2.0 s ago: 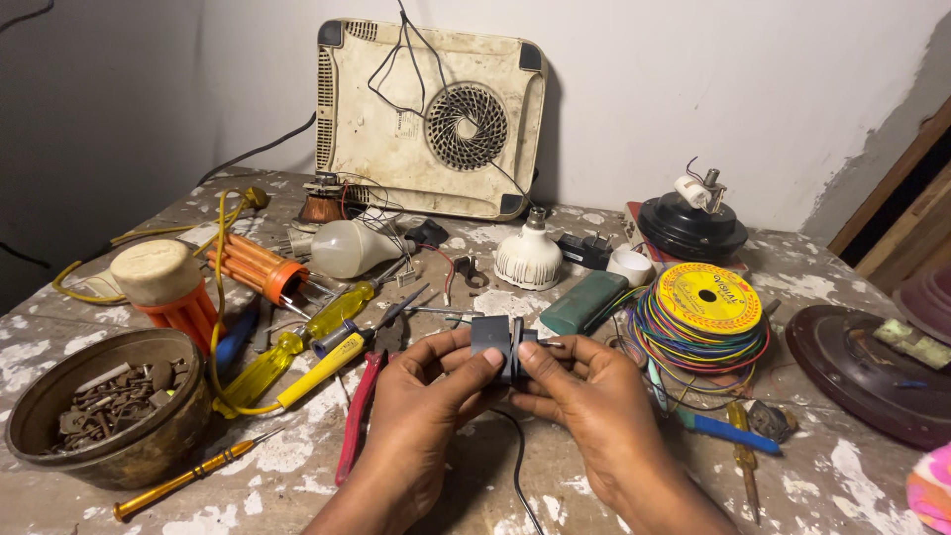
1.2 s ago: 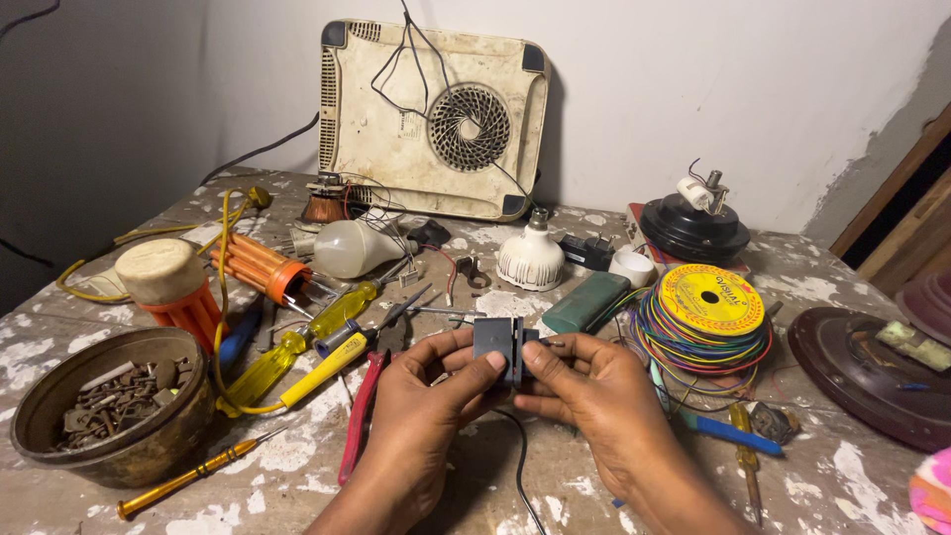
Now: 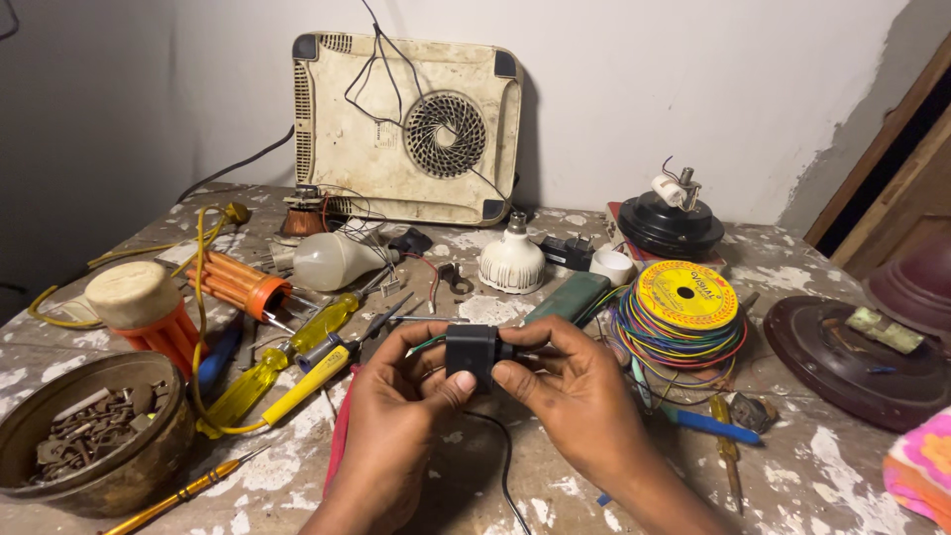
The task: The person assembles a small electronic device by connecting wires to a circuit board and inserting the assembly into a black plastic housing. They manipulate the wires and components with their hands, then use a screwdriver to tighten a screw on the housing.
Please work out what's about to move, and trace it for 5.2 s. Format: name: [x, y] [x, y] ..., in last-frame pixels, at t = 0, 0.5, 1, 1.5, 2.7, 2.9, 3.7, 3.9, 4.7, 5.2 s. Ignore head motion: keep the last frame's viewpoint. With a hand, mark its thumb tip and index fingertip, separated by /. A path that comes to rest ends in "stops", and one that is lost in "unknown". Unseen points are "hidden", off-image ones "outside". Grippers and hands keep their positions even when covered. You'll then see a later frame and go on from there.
left hand: [471, 380]/[455, 332] [476, 378]/[460, 341] [468, 360]/[456, 328] [468, 361]/[462, 330] [481, 369]/[468, 333] [488, 373]/[470, 330] [447, 340]/[455, 340] [435, 344]/[463, 352] [463, 350]/[466, 330] [474, 358]/[469, 334]
right hand: [501, 373]/[504, 344] [509, 371]/[509, 342] [533, 353]/[523, 334] [533, 355]/[523, 326] [522, 360]/[519, 339] [522, 360]/[522, 344] [519, 370]/[519, 339] [521, 368]/[520, 340] [518, 367]/[521, 323] [520, 361]/[520, 329]

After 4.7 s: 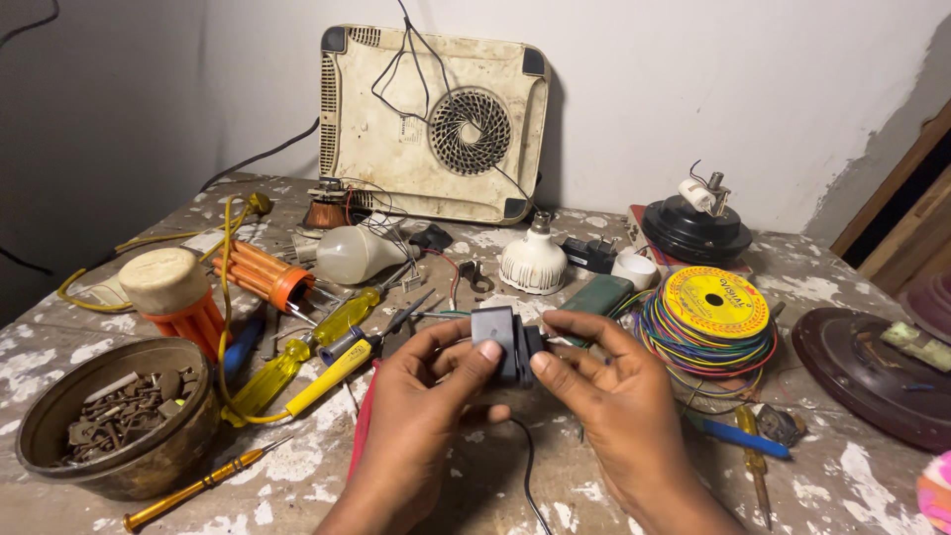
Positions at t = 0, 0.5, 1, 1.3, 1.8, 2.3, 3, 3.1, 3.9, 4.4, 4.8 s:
black plug-in charger housing: [501, 340] [509, 345] [508, 361] [510, 359] [506, 352] [503, 363] [536, 354] [534, 355] [509, 360] [521, 351] [524, 354]
left hand: [488, 349]/[489, 329] [498, 357]/[492, 333] [498, 365]/[503, 354] [506, 371]/[499, 346] [500, 380]/[484, 328] [497, 389]/[483, 340] [551, 410]/[511, 333] [548, 399]/[507, 328] [493, 370]/[497, 329] [494, 373]/[497, 328] [486, 354]/[510, 351]
right hand: [541, 368]/[545, 323] [543, 362]/[543, 329] [544, 376]/[549, 362] [547, 372]/[552, 362] [537, 377]/[542, 351] [528, 386]/[534, 367] [580, 354]/[565, 356] [579, 356]/[564, 359] [531, 385]/[524, 325] [552, 344]/[540, 302] [565, 338]/[533, 334]

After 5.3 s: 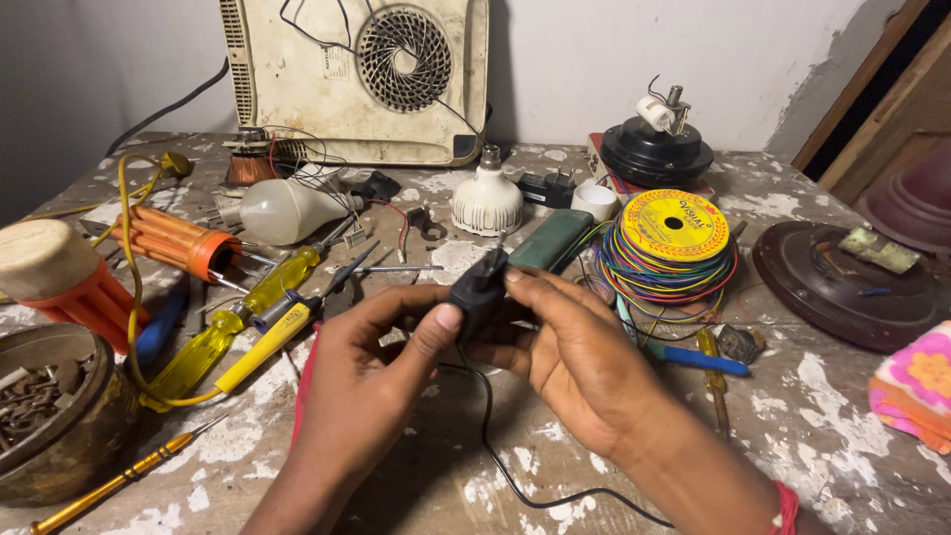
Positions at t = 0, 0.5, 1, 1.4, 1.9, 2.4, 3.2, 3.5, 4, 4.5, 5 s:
black plug-in charger housing: [478, 293] [447, 287] [446, 273] [439, 281] [466, 287] [458, 288] [458, 294] [464, 293] [492, 251] [493, 251] [452, 239]
yellow spool of multicolored wire: [670, 245] [670, 245] [670, 245] [670, 245] [670, 245] [670, 245] [670, 245] [653, 240] [652, 241] [656, 229] [684, 208]
left hand: [455, 316]/[456, 296] [396, 284]/[431, 302] [439, 314]/[402, 229] [418, 308]/[401, 264] [426, 305]/[427, 281] [424, 293]/[434, 304] [429, 308]/[429, 281] [442, 305]/[433, 279] [483, 255]/[480, 256] [484, 253]/[477, 249] [443, 240]/[440, 246]
right hand: [521, 279]/[491, 279] [457, 324]/[473, 251] [467, 310]/[481, 239] [457, 307]/[472, 248] [493, 289]/[487, 285] [482, 306]/[479, 257] [560, 241]/[595, 207] [627, 270]/[727, 183] [609, 294]/[676, 190] [620, 269]/[681, 200] [657, 232]/[727, 178]

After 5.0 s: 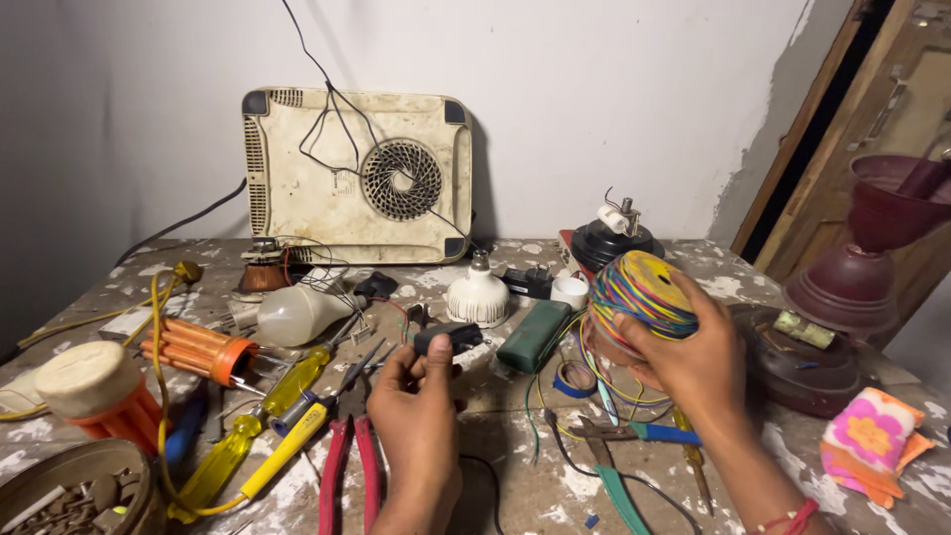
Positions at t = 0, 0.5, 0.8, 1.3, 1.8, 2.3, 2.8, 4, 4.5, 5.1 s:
black plug-in charger housing: [447, 339] [393, 309] [425, 310] [473, 324] [466, 327] [467, 327] [457, 315] [497, 342] [512, 345] [478, 326]
yellow spool of multicolored wire: [642, 303] [499, 346] [486, 363] [496, 382] stops
brown cloth rag: [617, 354] [617, 354] [617, 354] [617, 354] [647, 336] [716, 296] [551, 306] [564, 336] [578, 345] [601, 340]
left hand: [440, 341]/[436, 344] [381, 321]/[373, 316] [408, 323]/[408, 310] [463, 349]/[446, 317] [455, 353]/[442, 319] [455, 349]/[441, 324] [452, 332]/[444, 306] [498, 362]/[483, 321] [500, 362]/[485, 324] [455, 343]/[451, 311]
right hand: [622, 324]/[672, 277] [488, 407]/[512, 314] [485, 419]/[501, 327] [694, 296]/[700, 280] [652, 323]/[672, 329] [691, 270]/[695, 264] [511, 340]/[515, 318] [526, 326]/[520, 315] [546, 318]/[540, 302] [529, 330]/[515, 321]

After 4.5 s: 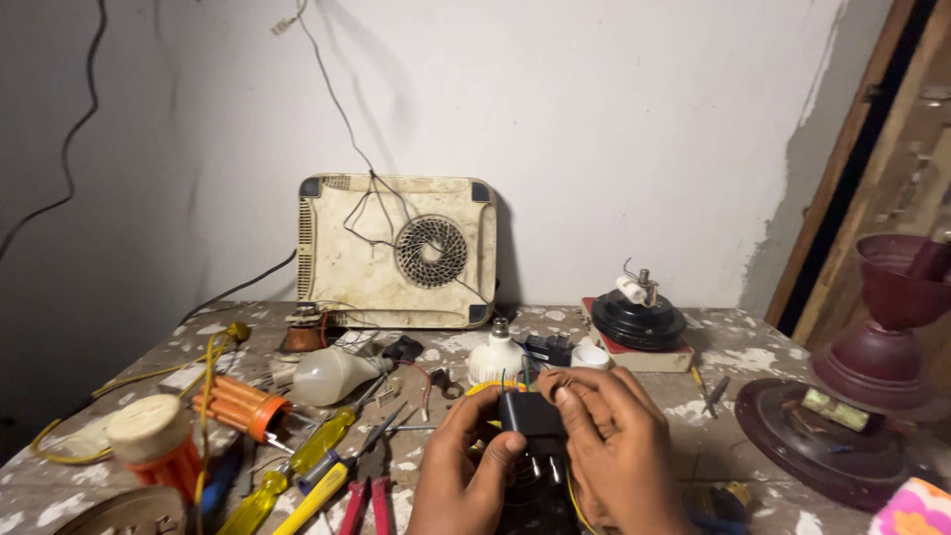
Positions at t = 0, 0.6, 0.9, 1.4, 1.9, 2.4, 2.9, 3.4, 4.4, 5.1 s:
black plug-in charger housing: [532, 418] [501, 397] [491, 399] [499, 395] [490, 403] [492, 407] [513, 416] [515, 418] [497, 411] [519, 428]
brown cloth rag: [580, 424] [605, 420] [608, 426] [617, 440] [616, 435] [618, 433] [616, 439] [610, 435] [621, 441] [598, 456]
left hand: [519, 435]/[506, 395] [478, 413]/[476, 380] [463, 412]/[473, 396] [491, 429]/[497, 422] [505, 437]/[472, 366] [496, 429]/[472, 385] [512, 429]/[494, 400] [509, 443]/[497, 389] [502, 436]/[487, 393] [521, 453]/[513, 395]
right hand: [563, 393]/[559, 376] [549, 403]/[536, 394] [537, 415]/[530, 404] [530, 417]/[522, 406] [529, 422]/[513, 406] [537, 411]/[524, 399] [546, 410]/[534, 407] [567, 405]/[552, 389] [527, 431]/[519, 411] [555, 415]/[549, 400]

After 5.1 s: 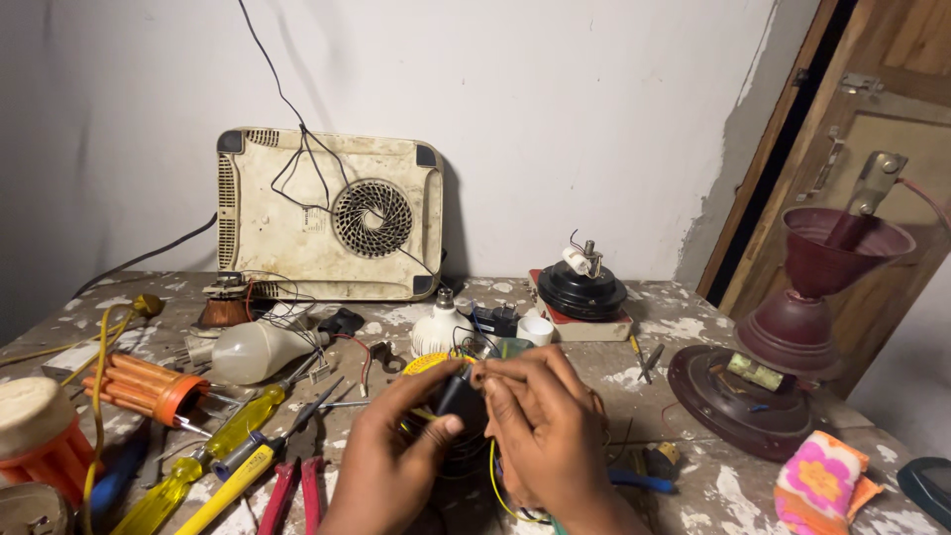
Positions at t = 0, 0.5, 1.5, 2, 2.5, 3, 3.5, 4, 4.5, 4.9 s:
black plug-in charger housing: [459, 398] [460, 387] [444, 374] [474, 407] [452, 396] [438, 381] [445, 408] [457, 438] [464, 422] [450, 413]
brown cloth rag: [535, 424] [522, 446] [550, 416] [525, 446] [540, 420] [556, 404] [510, 443] [528, 472] [534, 469] [516, 474]
left hand: [461, 423]/[453, 366] [454, 420]/[446, 352] [460, 406]/[420, 333] [491, 453]/[464, 351] [442, 418]/[453, 372] [430, 408]/[437, 352] [406, 382]/[456, 373] [425, 395]/[462, 435] [462, 420]/[467, 400] [439, 396]/[450, 375]
right hand: [495, 385]/[490, 370] [496, 380]/[493, 372] [490, 393]/[490, 373] [499, 384]/[496, 368] [496, 379]/[493, 367] [470, 413]/[469, 394] [502, 378]/[489, 367] [496, 393]/[481, 387] [507, 394]/[505, 408] [502, 390]/[497, 392]

